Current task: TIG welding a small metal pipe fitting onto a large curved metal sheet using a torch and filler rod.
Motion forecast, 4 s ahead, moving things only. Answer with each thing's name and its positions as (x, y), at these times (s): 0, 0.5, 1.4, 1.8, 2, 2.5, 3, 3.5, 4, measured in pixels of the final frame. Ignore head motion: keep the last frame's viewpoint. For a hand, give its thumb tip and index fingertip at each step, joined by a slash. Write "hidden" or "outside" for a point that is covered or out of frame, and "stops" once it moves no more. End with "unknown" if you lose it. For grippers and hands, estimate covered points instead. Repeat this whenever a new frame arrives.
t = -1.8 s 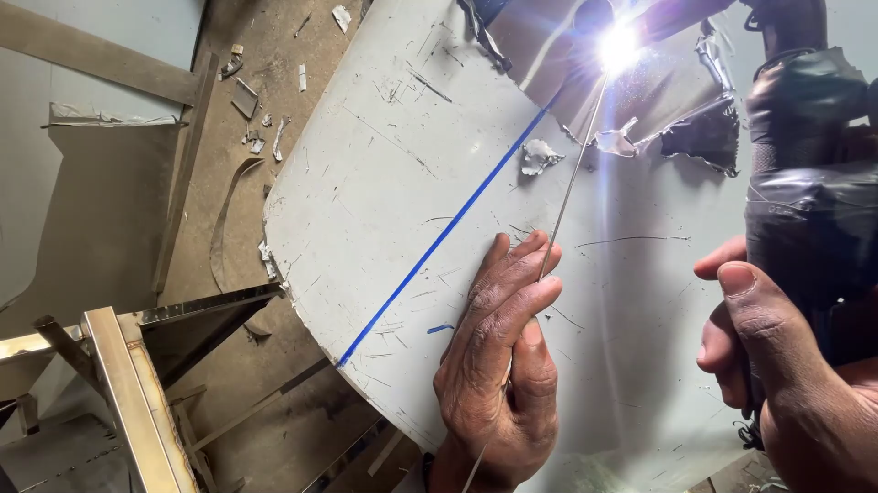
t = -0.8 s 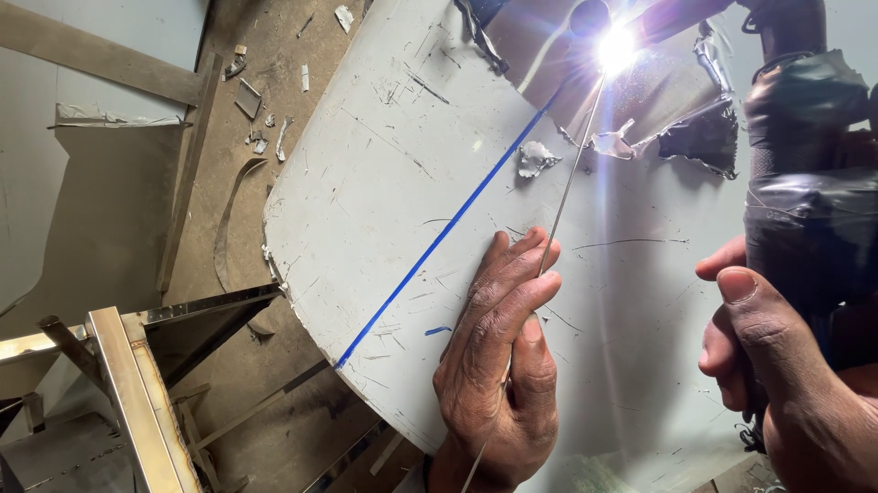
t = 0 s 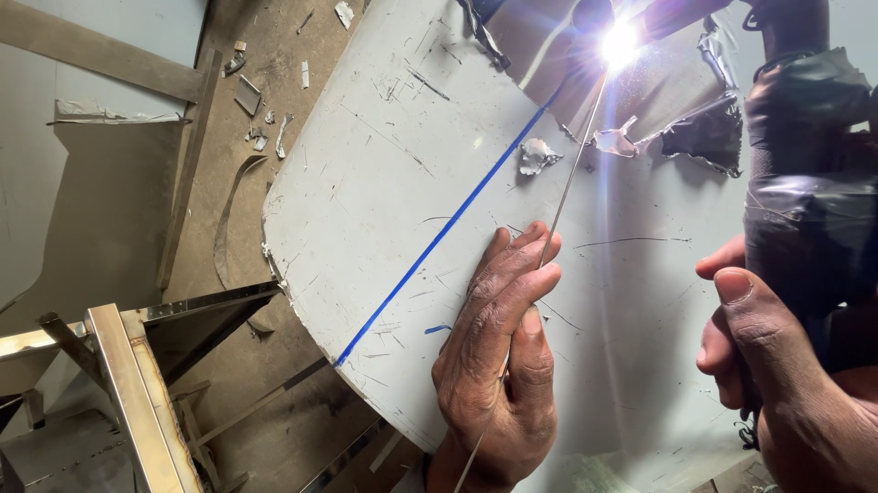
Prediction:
right hand: (736, 267)/(706, 273) (741, 281)/(706, 277) (748, 274)/(711, 277) (738, 274)/(710, 277) (741, 276)/(711, 282) (738, 278)/(697, 272) (740, 277)/(708, 280) (749, 281)/(711, 285) (747, 283)/(710, 286)

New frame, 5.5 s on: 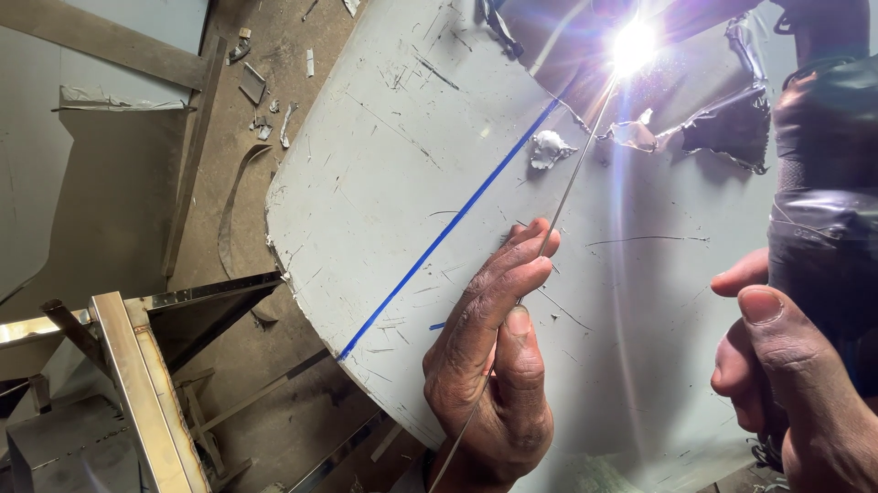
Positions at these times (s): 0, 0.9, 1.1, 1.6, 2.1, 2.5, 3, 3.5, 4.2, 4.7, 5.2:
black taped TIG welding torch: (826, 214) (819, 216) (818, 218) (813, 220) (803, 225) (790, 226) (768, 230) (752, 236) (732, 247) (725, 252) (704, 255)
thin metal filler rod: (534, 267) (525, 268) (524, 269) (519, 272) (511, 273) (497, 273) (484, 267) (451, 257) (384, 247) (379, 228) (375, 219)
left hand: (505, 321)/(544, 272) (501, 315)/(540, 267) (499, 315)/(538, 267) (499, 313)/(539, 264) (493, 307)/(534, 258) (481, 305)/(525, 251) (467, 300)/(513, 244) (439, 274)/(483, 236) (376, 260)/(426, 214) (370, 234)/(421, 195) (365, 223)/(420, 189)
right hand: (758, 292)/(721, 293) (756, 293)/(724, 292) (755, 293)/(722, 295) (749, 297)/(716, 295) (731, 304)/(702, 298) (728, 307)/(691, 303) (707, 305)/(676, 303) (680, 304)/(652, 300) (652, 308)/(626, 307) (646, 319)/(621, 315) (628, 315)/(607, 308)

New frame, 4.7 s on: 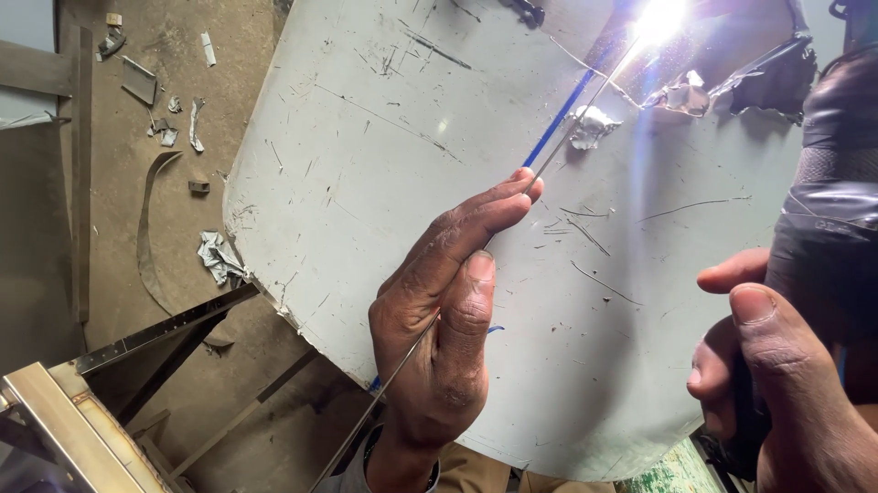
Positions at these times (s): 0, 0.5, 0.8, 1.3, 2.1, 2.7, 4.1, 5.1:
black taped TIG welding torch: (830, 212) (808, 219) (802, 219) (799, 221) (796, 218) (814, 228) (789, 223) (729, 242)
thin metal filler rod: (480, 255) (470, 244) (468, 243) (469, 238) (437, 227) (339, 276) (296, 224) (313, 192)
left hand: (474, 265)/(524, 206) (462, 253)/(516, 198) (460, 248)/(514, 196) (462, 247)/(516, 195) (441, 219)/(483, 192) (388, 228)/(452, 177) (356, 186)/(430, 132) (356, 181)/(434, 120)
right hand: (754, 294)/(705, 289) (734, 293)/(690, 286) (724, 287)/(681, 284) (717, 290)/(675, 284) (716, 287)/(673, 283) (720, 291)/(737, 285) (704, 288)/(653, 277) (638, 295)/(591, 281)

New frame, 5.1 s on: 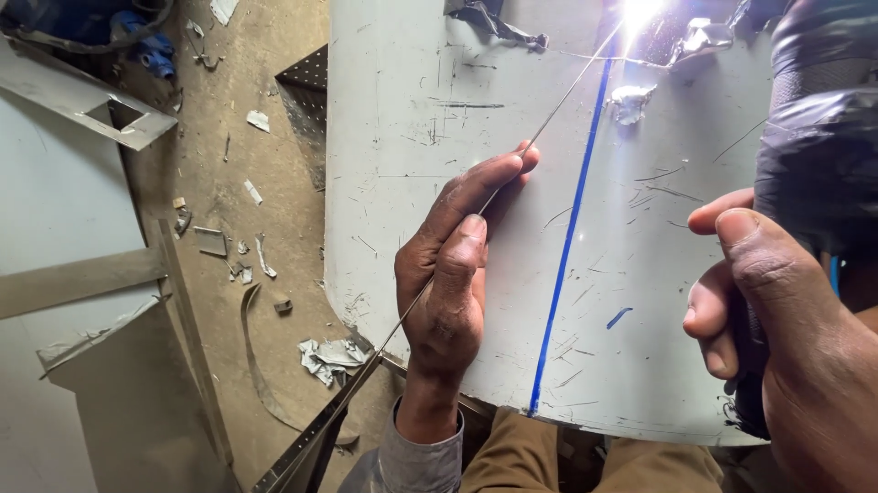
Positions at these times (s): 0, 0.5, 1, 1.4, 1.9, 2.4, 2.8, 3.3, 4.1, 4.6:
black taped TIG welding torch: (816, 144) (787, 156) (771, 171) (762, 176) (735, 189) (712, 191) (685, 198) (670, 215) (643, 217) (619, 204)
thin metal filler rod: (447, 255) (434, 249) (418, 241) (411, 226) (403, 223) (398, 224) (360, 245) (313, 250) (292, 242) (304, 208)
left hand: (476, 233)/(516, 162) (460, 219)/(502, 176) (444, 220)/(489, 161) (432, 212)/(476, 150) (421, 212)/(464, 151) (420, 208)/(463, 150) (405, 203)/(442, 173) (368, 199)/(415, 156) (366, 188)/(413, 146) (365, 163)/(413, 125)
right hand: (751, 225)/(696, 233) (727, 231)/(681, 239) (712, 235)/(669, 240) (702, 236)/(651, 242) (678, 240)/(639, 244) (653, 238)/(614, 241) (627, 236)/(598, 236) (599, 236)/(574, 232) (587, 234)/(562, 231) (566, 229)/(548, 223)

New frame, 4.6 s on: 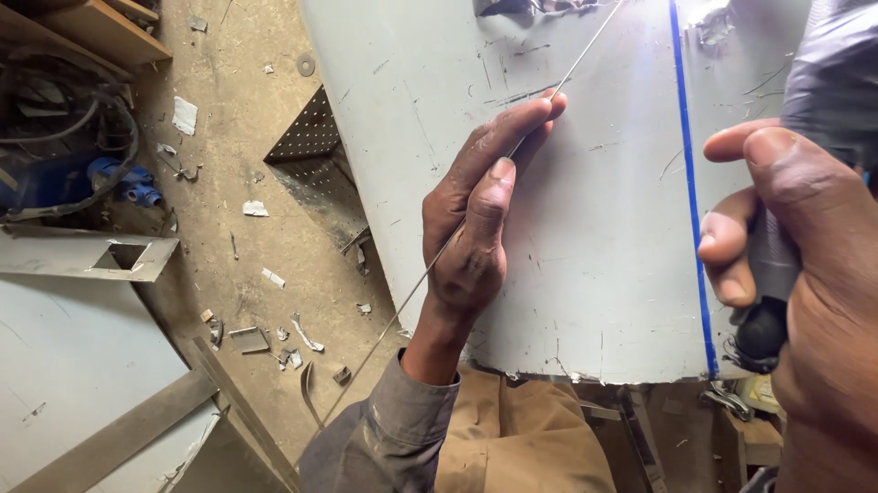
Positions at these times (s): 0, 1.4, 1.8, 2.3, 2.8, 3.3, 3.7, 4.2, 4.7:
black taped TIG welding torch: (831, 89) (788, 102) (795, 67) (820, 52) (777, 100) (731, 136) (740, 135) (737, 134) (719, 130)
thin metal filler rod: (450, 241) (419, 149) (406, 139) (431, 136) (410, 126) (354, 73) (356, 74) (362, 96) (355, 102)
left hand: (500, 168)/(545, 107) (455, 113)/(502, 60) (446, 97)/(495, 42) (468, 96)/(518, 45) (450, 84)/(500, 35) (399, 39)/(452, 18) (396, 40)/(450, 18) (412, 58)/(463, 29) (412, 60)/(461, 29)
right hand: (773, 142)/(719, 153) (735, 143)/(690, 159) (732, 126)/(681, 148) (734, 104)/(680, 137) (705, 137)/(655, 155) (682, 162)/(636, 175) (711, 162)/(659, 169) (693, 162)/(641, 171) (681, 157)/(631, 167)

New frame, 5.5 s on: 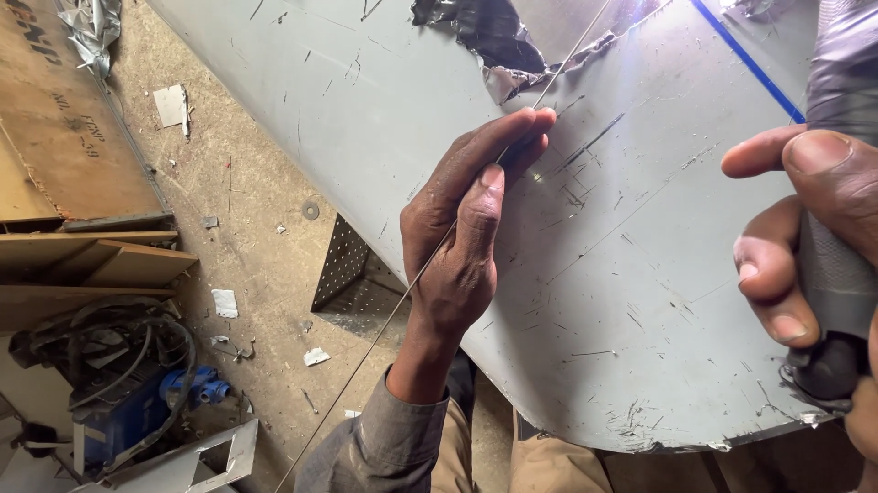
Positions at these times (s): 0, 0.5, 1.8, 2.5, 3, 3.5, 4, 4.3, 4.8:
black taped TIG welding torch: (845, 103) (822, 115) (774, 142) (729, 152) (690, 145) (701, 155) (717, 147) (707, 157) (633, 274)
thin metal filler rod: (443, 241) (437, 233) (395, 188) (348, 170) (317, 178) (298, 203) (296, 195) (257, 184) (117, 184)
left hand: (488, 174)/(528, 120) (484, 164)/(527, 116) (453, 121)/(498, 84) (413, 105)/(463, 64) (403, 101)/(447, 69) (416, 107)/(462, 69) (422, 94)/(469, 59) (410, 78)/(457, 57) (369, 64)/(407, 53)
right hand: (803, 141)/(733, 169) (793, 153)/(721, 178) (731, 168)/(675, 185) (689, 172)/(640, 185) (646, 168)/(613, 178) (643, 170)/(609, 177) (663, 172)/(614, 178) (651, 171)/(607, 180) (646, 158)/(615, 171)

